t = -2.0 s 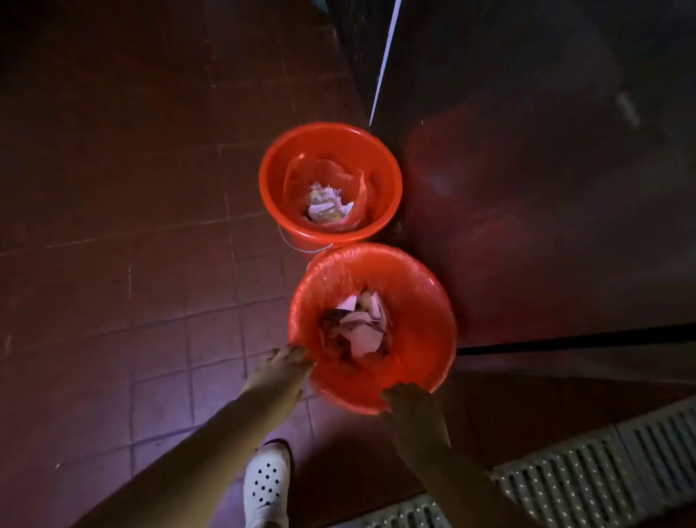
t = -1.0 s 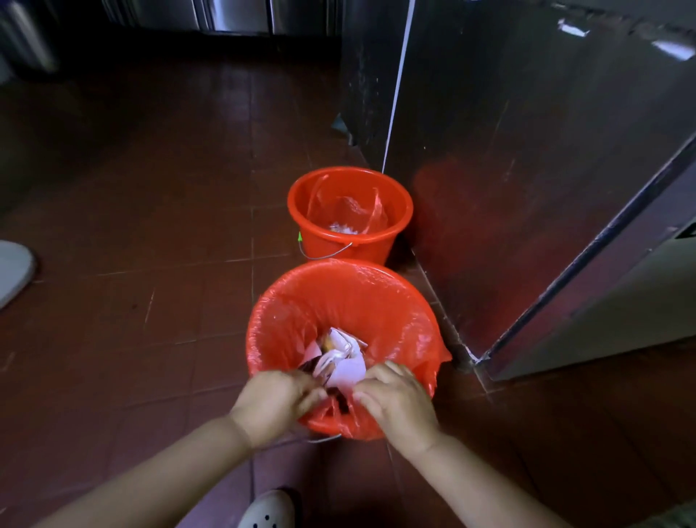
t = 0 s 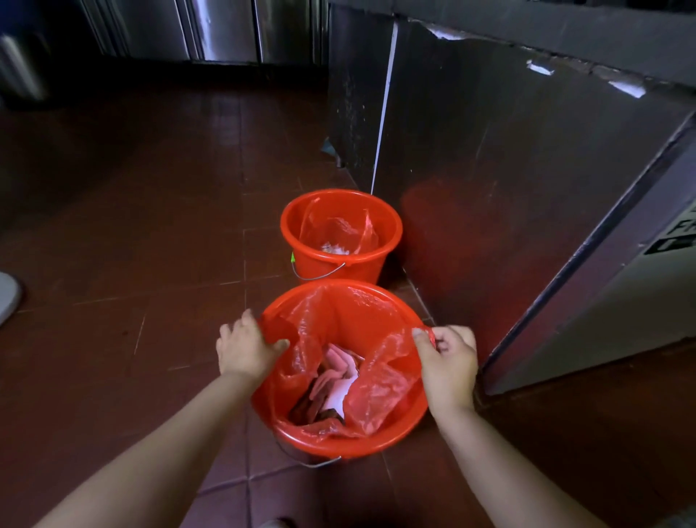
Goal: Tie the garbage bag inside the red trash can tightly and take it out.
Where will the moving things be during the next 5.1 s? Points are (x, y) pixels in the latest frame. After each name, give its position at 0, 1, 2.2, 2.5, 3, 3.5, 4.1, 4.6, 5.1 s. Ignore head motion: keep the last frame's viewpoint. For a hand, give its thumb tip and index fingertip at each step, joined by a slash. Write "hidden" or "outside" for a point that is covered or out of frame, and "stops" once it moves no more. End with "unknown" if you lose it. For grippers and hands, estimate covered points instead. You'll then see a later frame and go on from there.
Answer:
red garbage bag: (339, 372) (337, 386) (345, 388) (341, 382) (337, 380) (332, 385) (353, 389) (331, 394) (324, 403)
left hand: (284, 341)/(249, 314) (326, 324)/(337, 322) (356, 330)/(357, 348) (305, 316)/(310, 318) (288, 287)/(289, 297) (211, 304)/(213, 313) (330, 326)/(335, 322) (300, 298)/(285, 306) (256, 315)/(256, 314)
right hand: (417, 331)/(420, 342) (319, 334)/(320, 328) (352, 340)/(362, 342) (361, 342)/(371, 351) (373, 294)/(375, 310) (428, 316)/(434, 332) (331, 264)/(318, 281) (328, 343)/(327, 348) (298, 363)/(312, 368)

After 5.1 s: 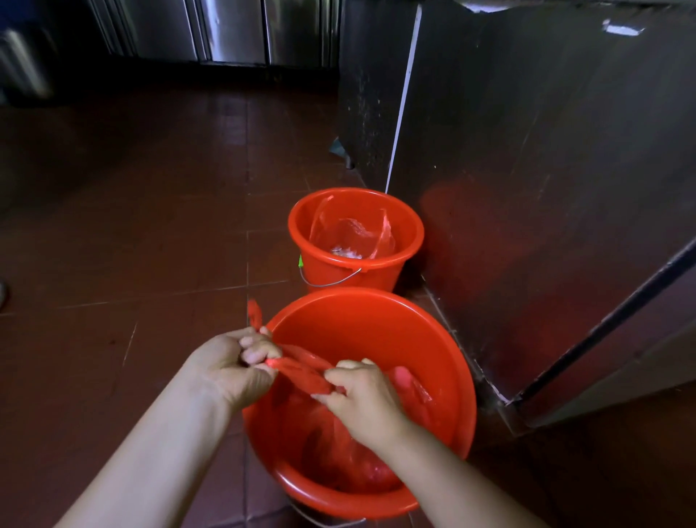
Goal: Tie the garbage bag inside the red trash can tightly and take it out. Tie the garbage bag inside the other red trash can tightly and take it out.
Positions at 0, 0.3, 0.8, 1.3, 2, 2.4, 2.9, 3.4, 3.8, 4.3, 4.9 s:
red garbage bag: (343, 441) (346, 434) (361, 440) (368, 445) (357, 437) (362, 418) (348, 414) (306, 355) (117, 427) (122, 515) outside
left hand: (260, 330)/(261, 330) (285, 323)/(297, 292) (341, 374)/(334, 384) (349, 388)/(358, 375) (362, 369)/(368, 370) (352, 355)/(351, 361) (308, 399)/(302, 402) (210, 262)/(213, 268) (0, 339)/outside (53, 503)/(51, 512) (265, 313)/(265, 292)
right hand: (312, 392)/(328, 398) (338, 380)/(332, 393) (353, 373)/(358, 377) (344, 393)/(357, 382) (366, 362)/(384, 372) (373, 352)/(376, 356) (382, 372)/(384, 380) (356, 266)/(355, 268) (284, 342)/(275, 338) (244, 382)/(233, 383) (284, 399)/(291, 405)

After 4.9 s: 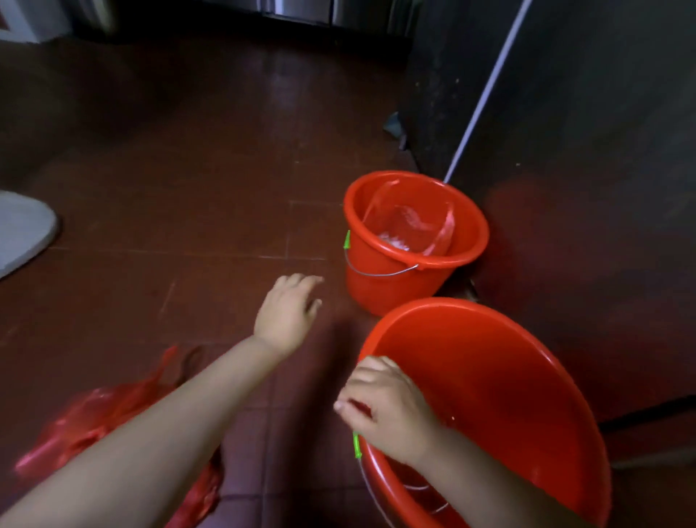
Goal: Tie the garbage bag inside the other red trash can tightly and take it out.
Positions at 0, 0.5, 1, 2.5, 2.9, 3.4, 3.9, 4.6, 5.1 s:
red garbage bag: (409, 223) (409, 223) (409, 223) (235, 406) (249, 394) (262, 389) (269, 395) (254, 389) (241, 355)
red bucket trash can: (411, 237) (406, 232) (303, 282) (232, 369) stops
left hand: (316, 300)/(318, 278) (387, 260)/(384, 246) (287, 369)/(286, 345) (206, 362)/(206, 360) (215, 350)/(213, 343) (221, 362)/(217, 367) (245, 358)/(261, 353) (186, 341)/(192, 350) (129, 259)/(108, 259)
right hand: (334, 402)/(340, 410) (422, 326)/(416, 326) (369, 312)/(362, 313) (185, 386)/(183, 354) (223, 324)/(215, 346) (235, 349)/(234, 340) (251, 358)/(256, 352) (279, 336)/(299, 353) (286, 219)/(297, 252)

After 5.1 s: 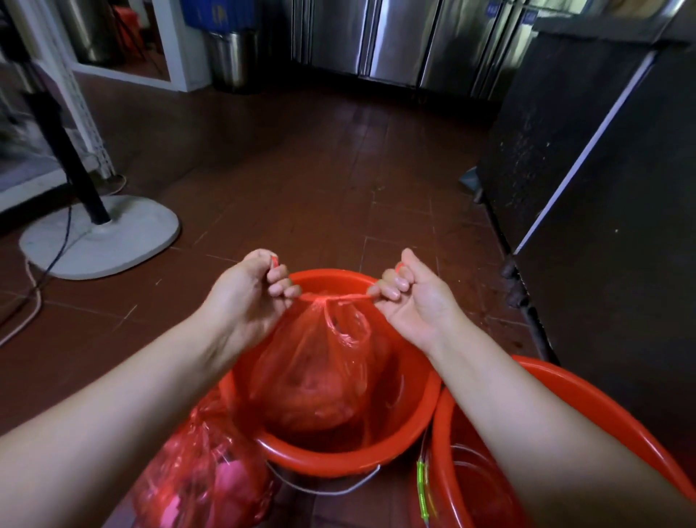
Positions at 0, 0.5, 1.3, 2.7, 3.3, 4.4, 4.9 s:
red garbage bag: (321, 368) (320, 391) (324, 403) (316, 405) (330, 409) (315, 398) (288, 384)
left hand: (277, 264)/(270, 262) (213, 326)/(215, 333) (330, 317)/(329, 319) (295, 355)/(291, 332) (338, 360)/(339, 363) (281, 379)/(284, 381) (234, 315)/(237, 329)
right hand: (400, 251)/(413, 280) (420, 312)/(431, 336) (351, 313)/(336, 327) (316, 377)/(331, 370) (353, 355)/(355, 350) (340, 365)/(351, 372) (321, 283)/(320, 313)

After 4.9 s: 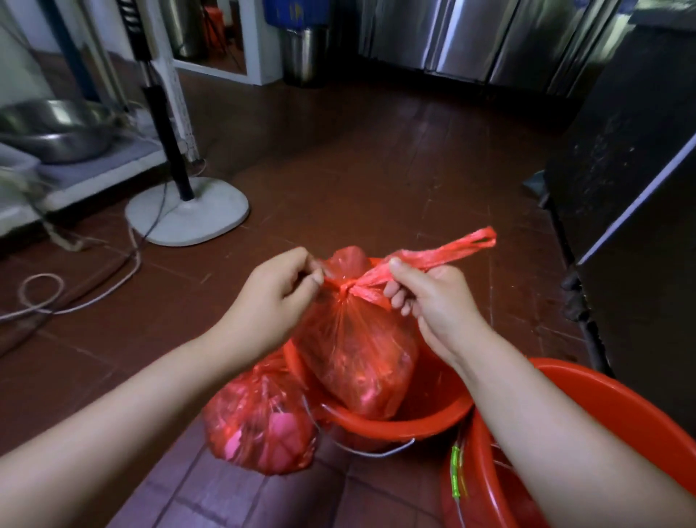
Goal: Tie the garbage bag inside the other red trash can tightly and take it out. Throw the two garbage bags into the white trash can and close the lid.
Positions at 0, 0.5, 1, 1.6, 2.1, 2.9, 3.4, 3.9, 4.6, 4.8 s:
red garbage bag: (261, 416) (261, 416) (261, 416) (253, 390) (257, 396) (236, 377) outside hidden hidden outside
red garbage bag: (357, 337) outside outside outside outside (199, 510) hidden hidden hidden outside
left hand: (320, 276)/(323, 286) (137, 435)/(131, 453) (188, 505)/(188, 516) (264, 384)/(263, 350) (274, 398)/(252, 389) (167, 403)/(167, 411) outside unknown
right hand: (389, 260)/(388, 284) (227, 349)/(228, 373) (252, 443)/(253, 457) (259, 460)/(251, 469) (269, 467)/(263, 473) (228, 453)/(230, 459) outside unknown

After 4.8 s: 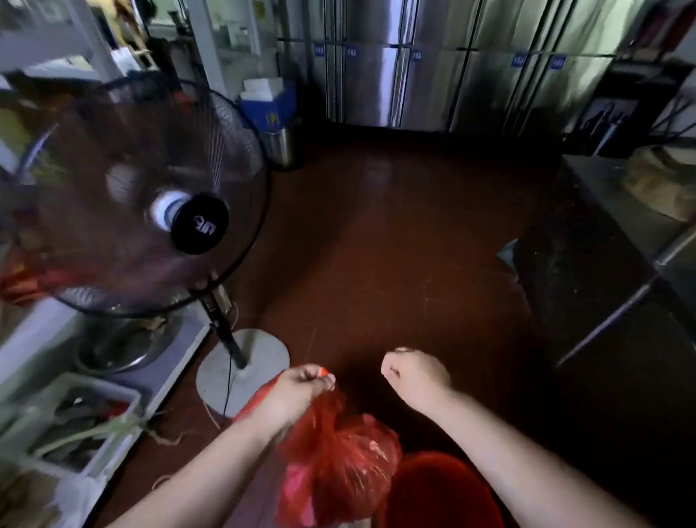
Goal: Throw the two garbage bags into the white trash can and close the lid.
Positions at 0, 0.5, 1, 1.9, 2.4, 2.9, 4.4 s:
red garbage bag: (294, 468) (340, 233) (362, 162) (275, 93) (228, 82) (153, 71) outside
red garbage bag: (353, 463) (378, 252) (387, 173) (300, 117) (215, 89) (148, 80) outside
left hand: (333, 380)/(327, 390) (366, 220)/(364, 225) (377, 156)/(380, 151) (284, 102)/(284, 104) (204, 84)/(204, 84) (128, 73)/(130, 70) outside
right hand: (394, 368)/(387, 373) (401, 236)/(401, 241) (410, 168)/(410, 172) (313, 98)/(315, 102) (238, 83)/(241, 87) (162, 73)/(164, 78) outside/(2, 64)

